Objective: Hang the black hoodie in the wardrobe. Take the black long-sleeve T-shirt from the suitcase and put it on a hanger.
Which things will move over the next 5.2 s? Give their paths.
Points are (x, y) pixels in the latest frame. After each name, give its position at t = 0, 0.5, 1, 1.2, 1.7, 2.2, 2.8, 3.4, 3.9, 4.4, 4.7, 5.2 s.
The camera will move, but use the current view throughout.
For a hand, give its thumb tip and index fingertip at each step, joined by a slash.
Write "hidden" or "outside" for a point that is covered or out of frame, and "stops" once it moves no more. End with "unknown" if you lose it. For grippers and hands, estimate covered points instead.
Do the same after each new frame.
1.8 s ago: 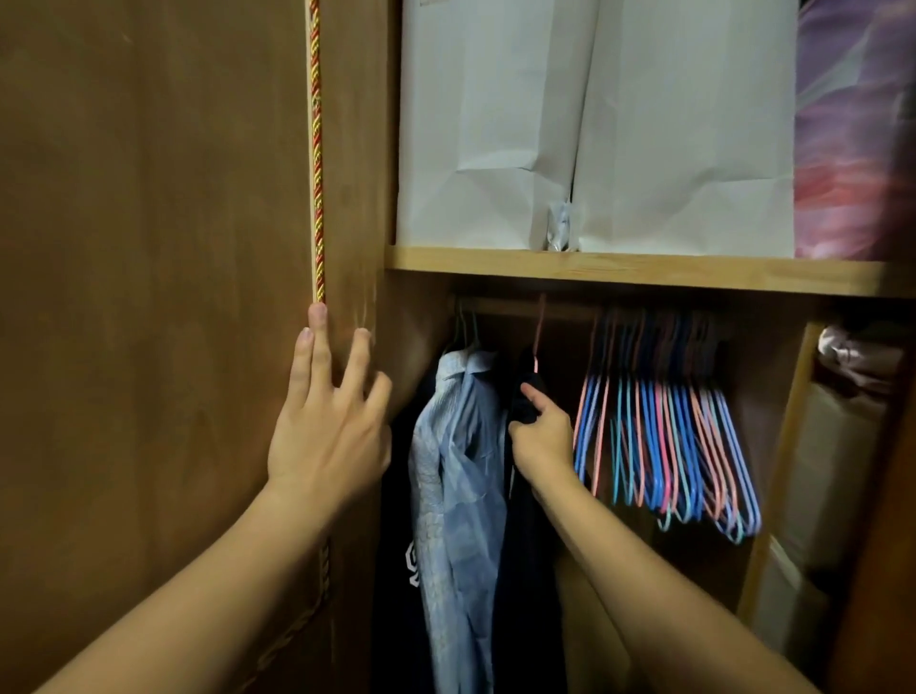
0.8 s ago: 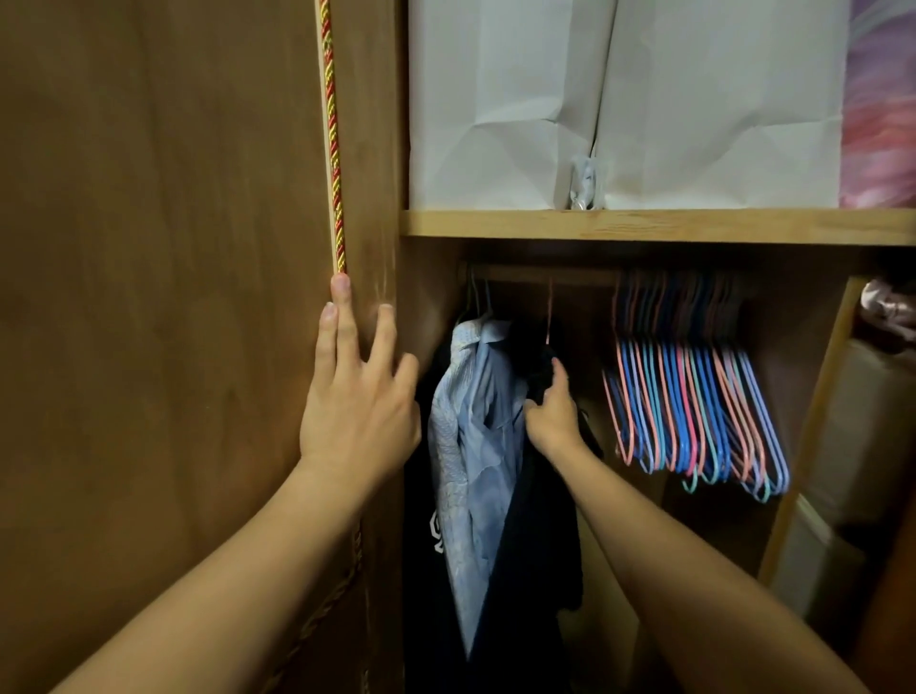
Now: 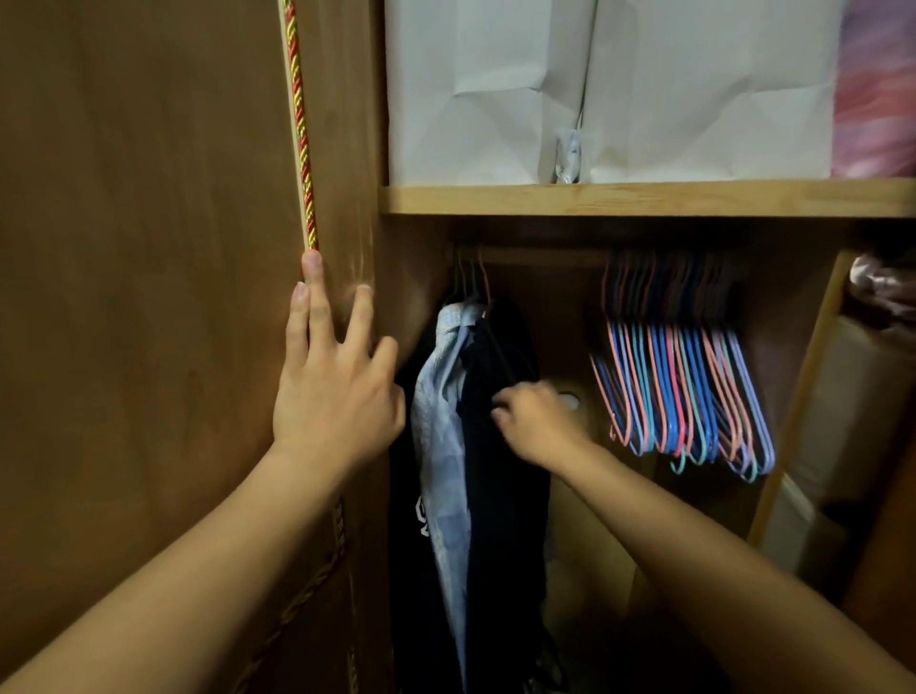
pink hanger: (613, 379) (600, 364) (611, 361) (610, 360) (572, 347) outside hidden hidden hidden hidden hidden hidden
left hand: (383, 377)/(365, 364) (371, 384)/(359, 371) (370, 386)/(358, 369) (369, 385)/(359, 370) (369, 390)/(355, 375) outside unknown
right hand: (497, 408)/(499, 398) (618, 388)/(624, 358) (632, 392)/(630, 367) (626, 389)/(621, 377) (575, 365)/(576, 366) outside unknown

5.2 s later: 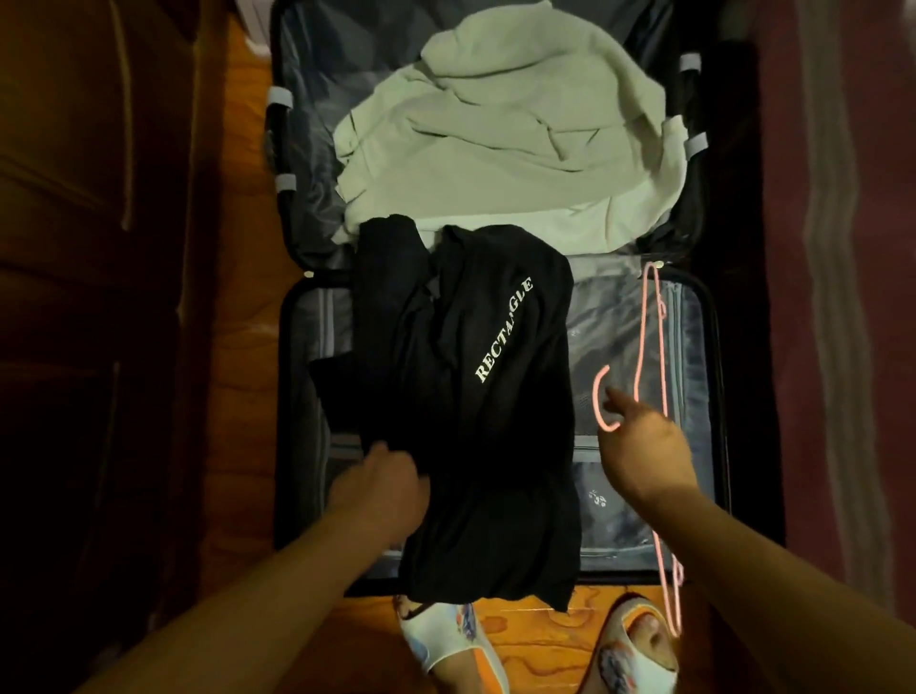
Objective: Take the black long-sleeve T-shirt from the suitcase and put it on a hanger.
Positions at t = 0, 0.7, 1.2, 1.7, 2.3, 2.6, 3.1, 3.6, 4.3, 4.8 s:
pink hanger: (648, 415) (763, 507) hidden hidden hidden hidden hidden hidden hidden hidden
black long-sleeve T-shirt: (465, 408) (591, 477) hidden hidden hidden hidden hidden hidden hidden hidden
left hand: (422, 476)/(407, 469) (581, 543)/(557, 553) unknown
right hand: (615, 423)/(606, 385) (708, 528)/(691, 460) unknown

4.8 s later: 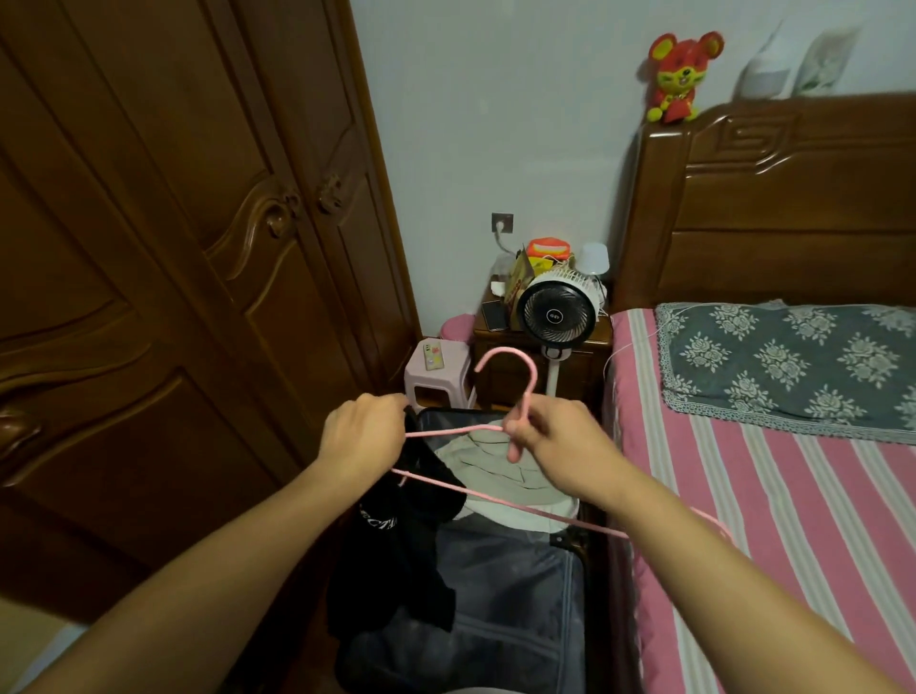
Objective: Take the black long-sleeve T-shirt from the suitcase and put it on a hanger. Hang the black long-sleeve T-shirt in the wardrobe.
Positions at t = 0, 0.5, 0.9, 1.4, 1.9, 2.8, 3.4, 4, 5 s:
pink hanger: (525, 461) (526, 413) (560, 404) (526, 383) (482, 334) (433, 353) (455, 317) (342, 316) outside
black long-sleeve T-shirt: (394, 537) (429, 495) (406, 490) (406, 513) (424, 501) (451, 493) (462, 473) (372, 464) outside
left hand: (394, 411)/(405, 408) (290, 336)/(312, 332) (300, 287)/(280, 354) (386, 300)/(384, 295) (420, 321)/(400, 342) (358, 333)/(367, 331) (325, 333)/(305, 345) (205, 359)/(207, 351) outside
right hand: (509, 418)/(508, 435) (528, 350)/(528, 360) (570, 340)/(574, 351) (528, 322)/(525, 334) (518, 381)/(521, 382) (481, 293)/(487, 328) (519, 242)/(515, 271) (512, 305)/(517, 280) (125, 536)/(175, 584)

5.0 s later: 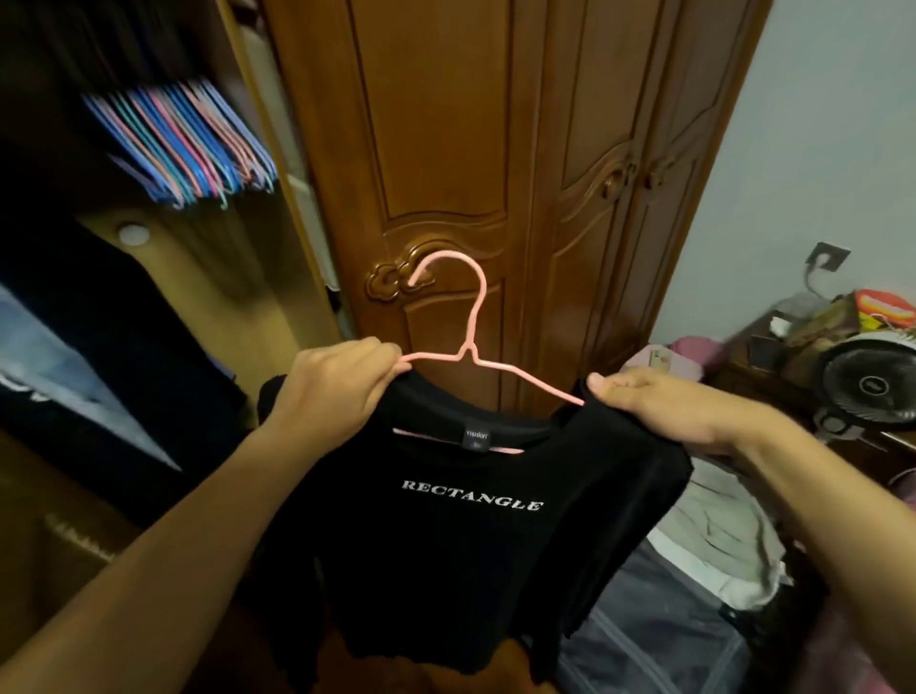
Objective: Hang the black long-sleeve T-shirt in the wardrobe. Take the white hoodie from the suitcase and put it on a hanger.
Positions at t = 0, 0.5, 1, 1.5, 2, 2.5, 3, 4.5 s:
pink hanger: (465, 389) (362, 318) (152, 178) (70, 126) (8, 89) outside outside hidden
black long-sleeve T-shirt: (458, 529) (407, 483) (271, 337) (178, 283) (147, 262) (115, 285) (103, 298) hidden
blue hanger: hidden hidden hidden hidden hidden (108, 135) (108, 135) (476, 463)
left hand: (400, 356)/(393, 365) (306, 274)/(285, 292) outside outside outside outside outside (427, 498)/(396, 477)
right hand: (587, 373)/(586, 425) (481, 386)/(427, 348) (251, 260)/(187, 208) (137, 224)/(109, 154) (51, 161)/(25, 108) outside (20, 213)/(26, 199) (549, 527)/(534, 521)

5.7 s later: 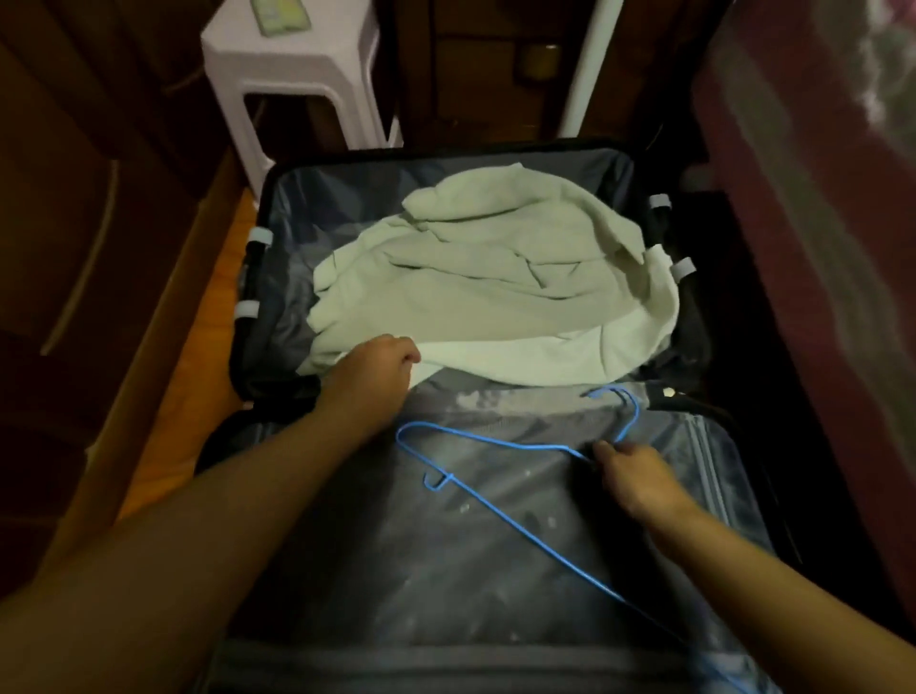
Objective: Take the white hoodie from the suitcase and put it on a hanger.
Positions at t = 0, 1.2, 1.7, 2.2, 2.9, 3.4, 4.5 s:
blue hanger: (572, 494) (679, 449) (744, 501) (737, 429) (761, 459) (763, 452) hidden
white hoodie: (515, 359) (391, 394) (479, 380) (378, 554) (433, 546) (462, 591) hidden
left hand: (404, 361)/(410, 360) (223, 472)/(214, 462) (465, 415)/(469, 385) (311, 514)/(308, 499) (534, 507)/(511, 503) (580, 519)/(584, 470) unknown
right hand: (593, 444)/(597, 478) (725, 368)/(723, 410) (795, 429)/(800, 469) (782, 352)/(791, 391) (819, 386)/(811, 420) (804, 403)/(791, 407) unknown

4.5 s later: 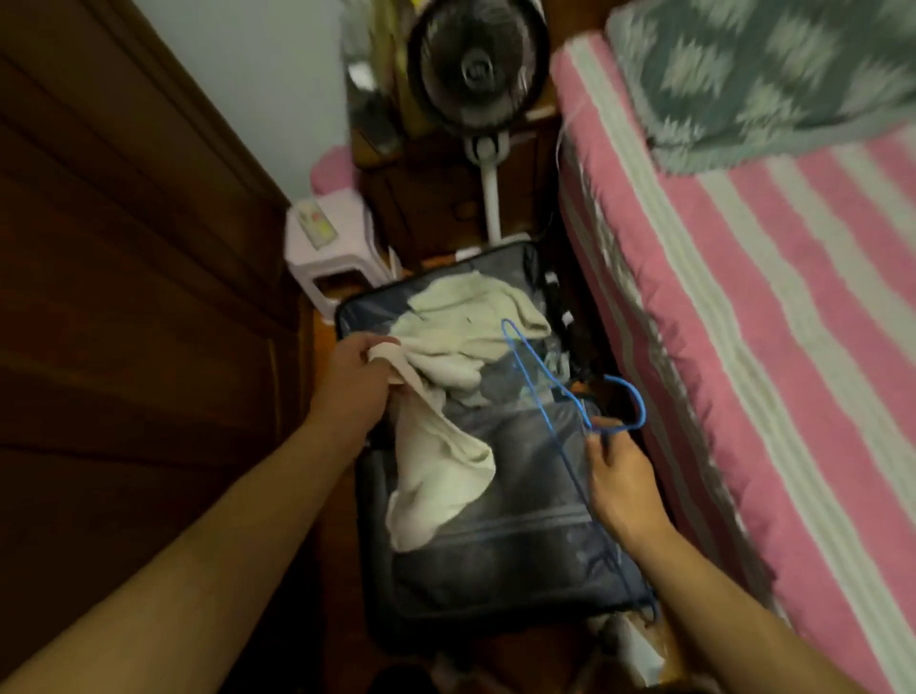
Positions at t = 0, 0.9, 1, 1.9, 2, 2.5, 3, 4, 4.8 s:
blue hanger: (580, 444) (539, 321) (637, 246) outside outside hidden hidden hidden hidden
white hoodie: (429, 451) (208, 626) (187, 680) (477, 615) (463, 579) outside hidden hidden hidden
right hand: (591, 438)/(582, 434) (436, 295)/(431, 337) (505, 180)/(553, 253) outside outside unknown

